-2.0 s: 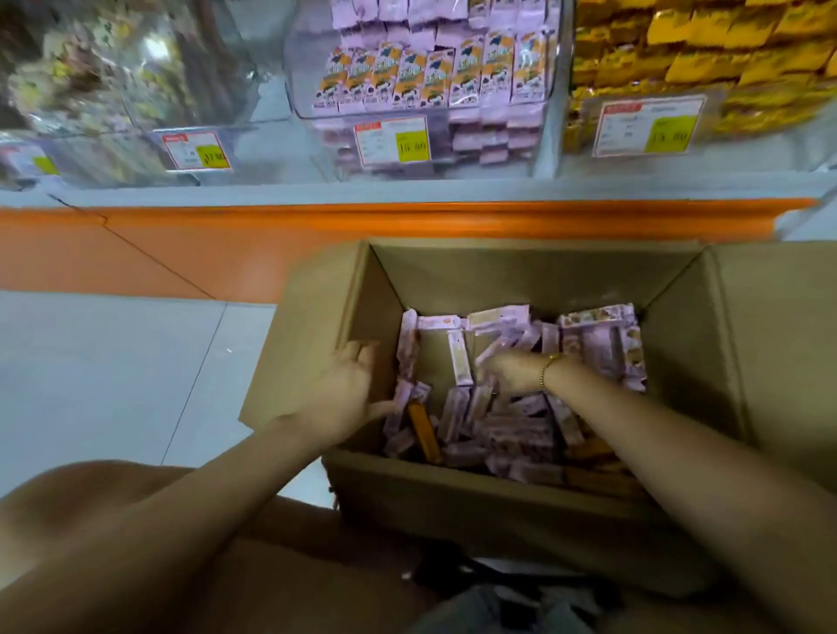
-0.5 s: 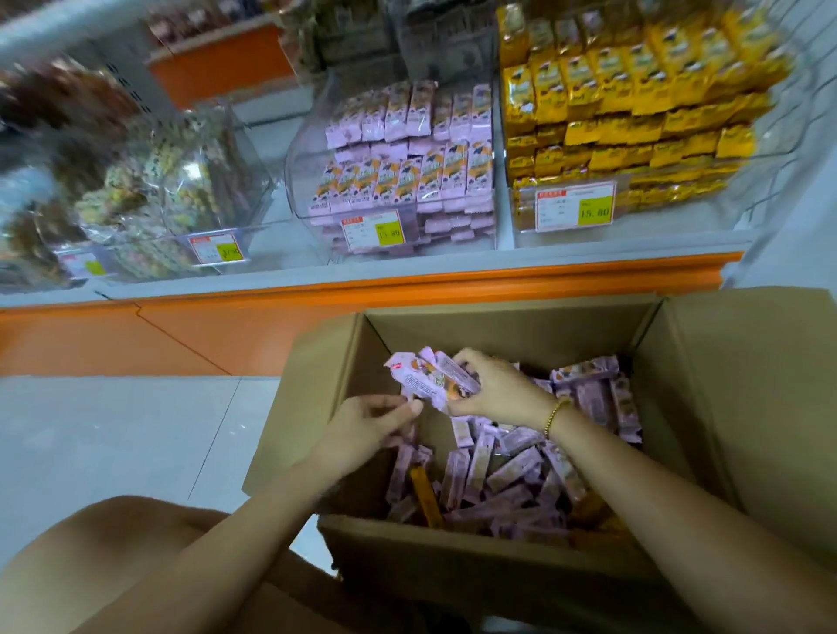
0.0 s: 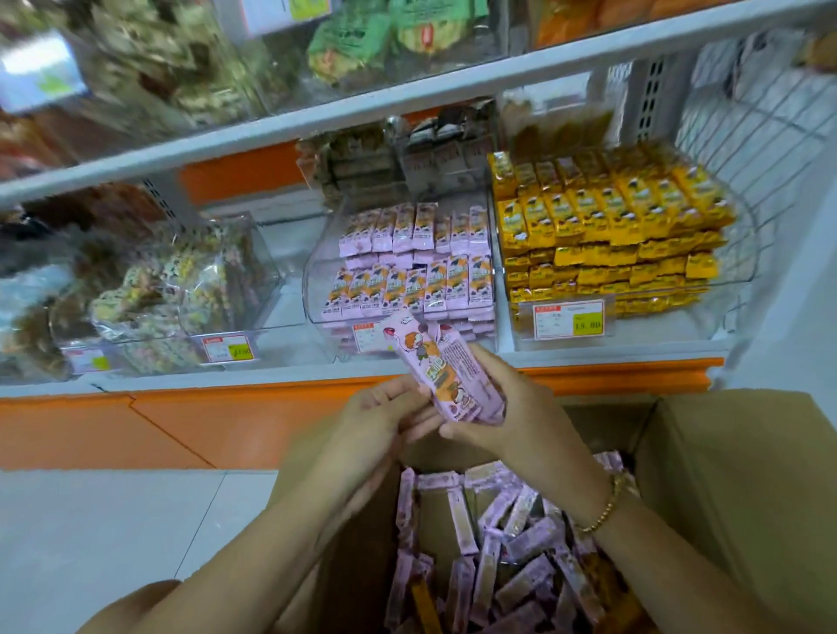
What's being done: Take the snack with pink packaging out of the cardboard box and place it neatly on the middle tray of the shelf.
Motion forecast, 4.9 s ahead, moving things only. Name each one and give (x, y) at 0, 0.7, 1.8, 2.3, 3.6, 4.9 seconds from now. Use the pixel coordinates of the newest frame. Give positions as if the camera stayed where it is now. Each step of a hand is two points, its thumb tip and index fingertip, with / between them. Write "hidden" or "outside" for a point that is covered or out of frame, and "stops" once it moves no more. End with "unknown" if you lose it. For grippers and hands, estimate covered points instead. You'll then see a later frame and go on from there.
bunch of pink snack packets: (445, 370) (430, 285) (431, 215) (426, 198) hidden hidden
left hand: (436, 392)/(455, 396) (432, 303)/(454, 298) (411, 237)/(432, 206) (402, 263)/(399, 269) (350, 543)/(356, 470) (433, 390)/(438, 383)
right hand: (433, 430)/(450, 336) (438, 328)/(462, 272) (447, 222)/(462, 198) (444, 274)/(435, 266) (541, 548)/(517, 481) (467, 392)/(471, 388)

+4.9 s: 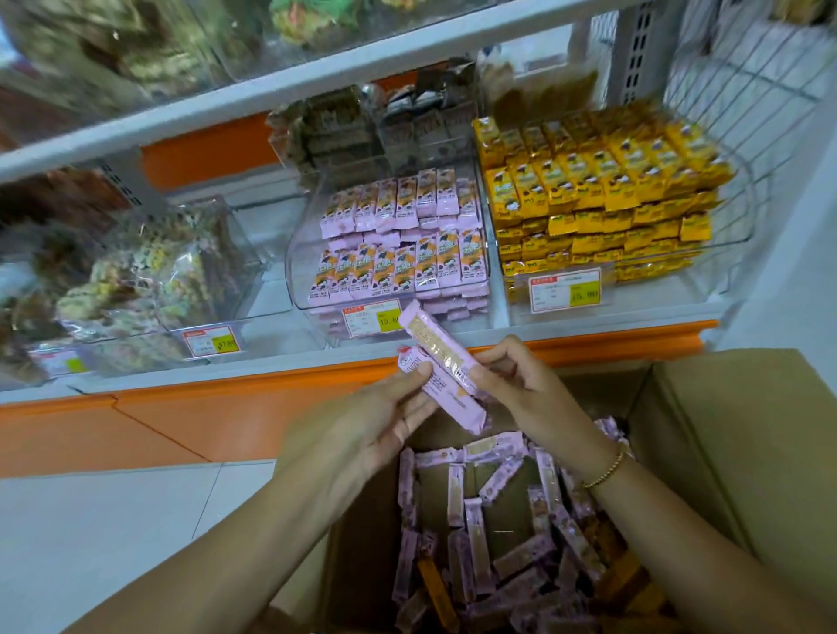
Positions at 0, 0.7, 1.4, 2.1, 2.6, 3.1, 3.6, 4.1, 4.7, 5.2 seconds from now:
pair of pink snack packets: (442, 369) (440, 344) (405, 270) (324, 261) stops
pair of pink snack packets: hidden hidden hidden hidden hidden hidden (461, 513) (433, 447) (430, 406) (427, 302)
left hand: (431, 374)/(436, 366) (423, 336)/(440, 330) (367, 255)/(384, 265) (302, 301)/(291, 271) (365, 439)/(362, 422) (365, 528)/(331, 478) (369, 527)/(326, 482) (396, 441)/(378, 432) (405, 379)/(413, 376) (398, 312)/(399, 306)
right hand: (468, 374)/(470, 369) (460, 370)/(479, 342) (403, 308)/(421, 267) (329, 262)/(323, 259) (439, 446)/(441, 437) (440, 547)/(482, 494) (463, 541)/(487, 497) (441, 439)/(405, 447) (460, 389)/(436, 404) (457, 301)/(454, 299)

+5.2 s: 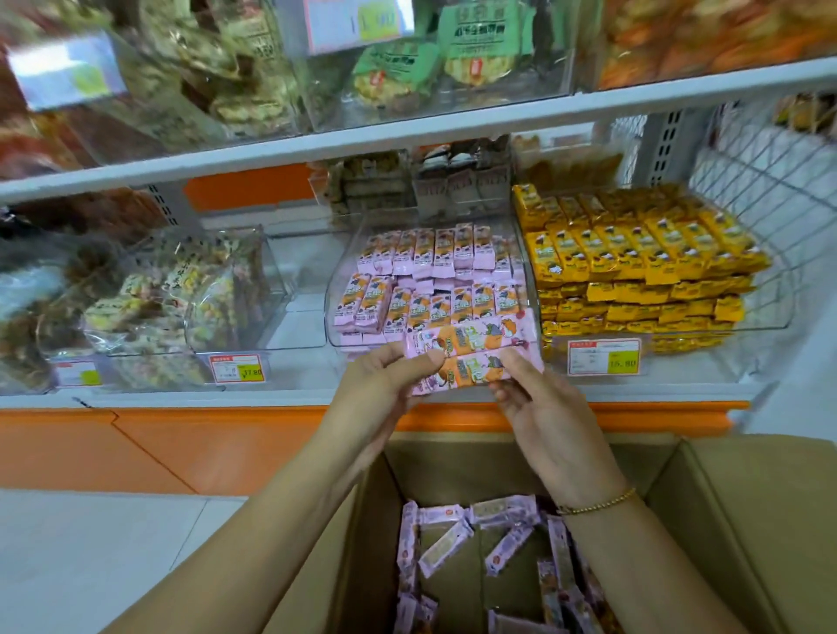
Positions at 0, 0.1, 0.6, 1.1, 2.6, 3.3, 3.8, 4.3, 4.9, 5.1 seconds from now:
pair of pink snack packets: (471, 353) (466, 335) (440, 270) (406, 298) stops
pair of pink snack packets: hidden hidden hidden hidden hidden (564, 545) (498, 536) (482, 422) (465, 288) (445, 291)
left hand: (441, 360)/(440, 354) (436, 352)/(433, 342) (383, 327)/(367, 291) (397, 344)/(378, 289) outside outside (490, 528)/(490, 538) (457, 409)/(477, 406) (412, 322)/(412, 296) (412, 340)/(405, 298)
right hand: (503, 355)/(499, 353) (493, 329)/(490, 332) (428, 257)/(444, 266) (393, 292)/(419, 267) (567, 601)/(590, 605) (552, 575)/(582, 581) (493, 545)/(518, 540) (472, 474)/(472, 413) (450, 308)/(480, 273) (426, 302)/(459, 275)

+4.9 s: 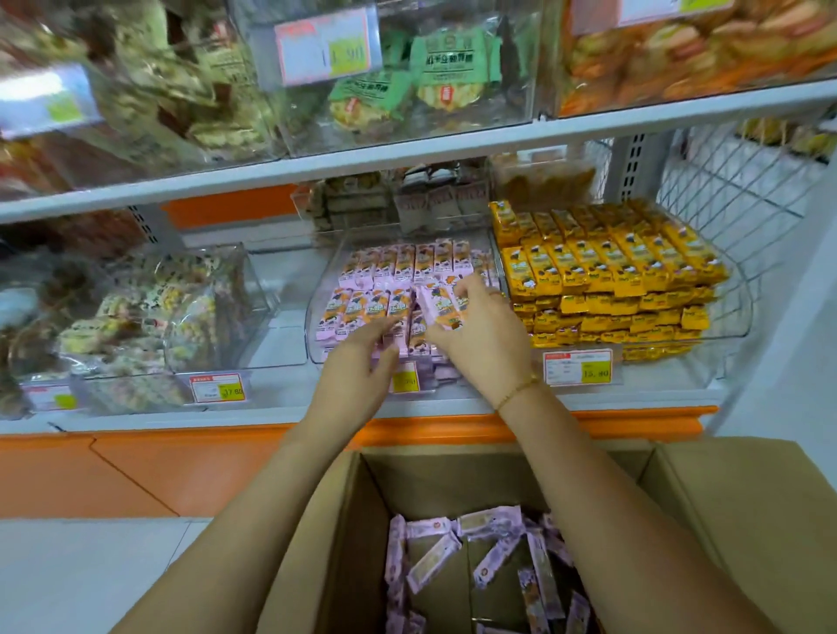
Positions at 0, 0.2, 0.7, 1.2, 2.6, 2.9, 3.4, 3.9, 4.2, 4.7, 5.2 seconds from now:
pair of pink snack packets: (442, 306) (424, 307) (430, 318) stops
pink snack packet: hidden hidden hidden hidden hidden (415, 490) (446, 458) (448, 382) (461, 308) stops
pink snack packet: hidden hidden hidden hidden (467, 537) (469, 484) (491, 440) (538, 357) (546, 300) (506, 275) (471, 248)
left hand: (391, 340)/(391, 314) (392, 357)/(385, 316) (404, 443)/(404, 436) (365, 572)/(347, 509) (374, 533)/(361, 489) (415, 508)/(413, 503) (433, 441)/(453, 436) (434, 369)/(433, 358) (455, 289)/(442, 281) (466, 263)/(460, 263) (474, 234)/(476, 253)
right hand: (428, 325)/(457, 290) (405, 319)/(438, 292) (477, 423)/(475, 421) (546, 570)/(558, 576) (468, 538)/(472, 532) (479, 490)/(451, 488) (504, 437)/(474, 445) (561, 372)/(541, 345) (561, 277)/(565, 278) (493, 233)/(513, 248) (479, 289)/(466, 252)

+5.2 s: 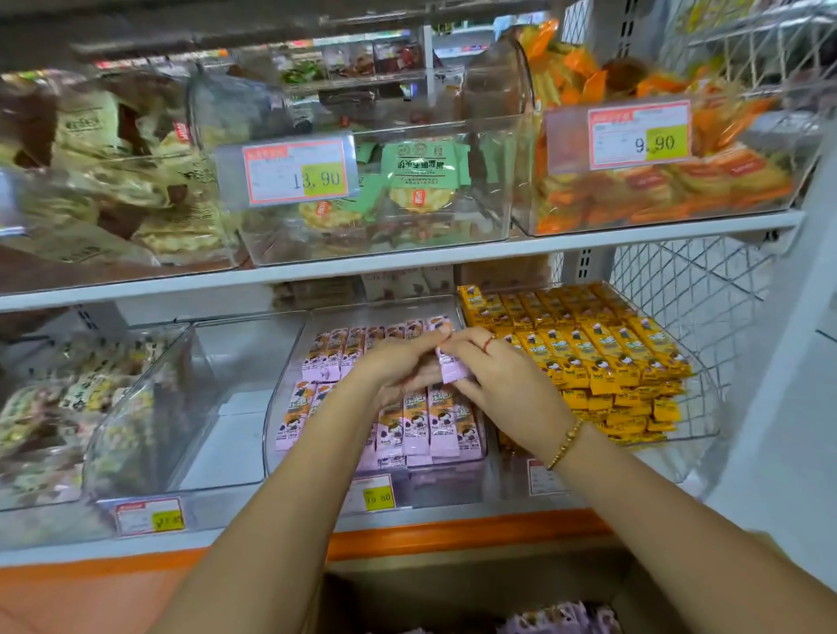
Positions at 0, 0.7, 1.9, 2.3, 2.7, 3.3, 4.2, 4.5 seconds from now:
pink snack packet: (449, 349) (449, 350) (468, 354) hidden hidden hidden hidden hidden
left hand: (450, 331)/(452, 348) (425, 362)/(440, 334) (460, 584)/(450, 585) outside outside outside outside outside
right hand: (458, 390)/(443, 352) (463, 353)/(460, 351) outside outside/(573, 601) outside/(573, 631) outside outside outside

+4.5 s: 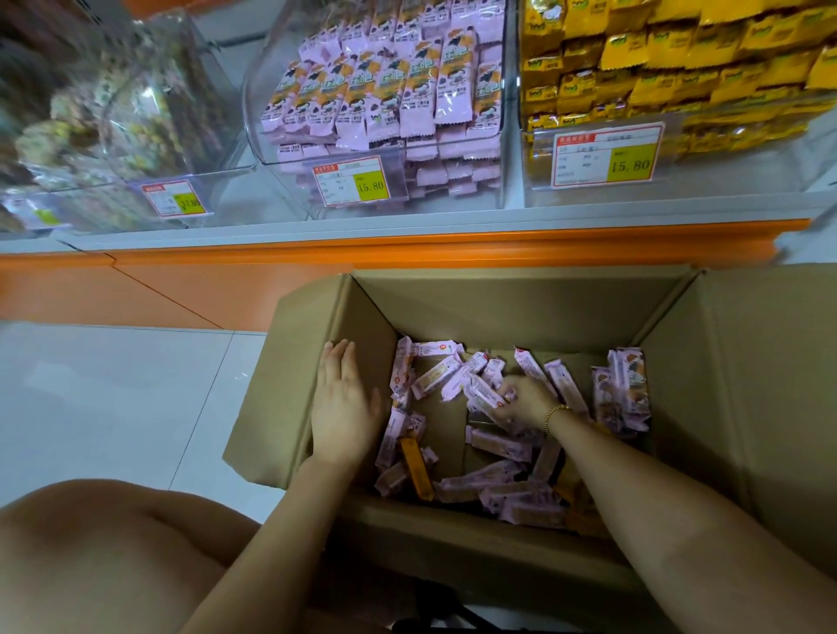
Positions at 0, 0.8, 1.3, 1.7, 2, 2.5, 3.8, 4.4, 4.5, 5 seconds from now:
pink snack packet: hidden (456, 254) (487, 63) outside outside outside hidden hidden hidden hidden
pink snack packet: (487, 396) (385, 237) (345, 57) (345, 57) (344, 58) (344, 59) outside outside outside outside
left hand: (370, 393)/(346, 348) (419, 257)/(430, 258) (344, 40)/(322, 65) outside outside (467, 99)/(465, 21) (293, 45)/(297, 23) (249, 64)/(255, 43) (248, 65)/(254, 46) (249, 136)/(241, 113)
right hand: (492, 412)/(499, 402) (403, 275)/(410, 225) (457, 23)/outside outside (437, 66)/outside (485, 104)/(471, 50) outside outside/(334, 7) outside/(315, 1) (340, 68)/(303, 70)

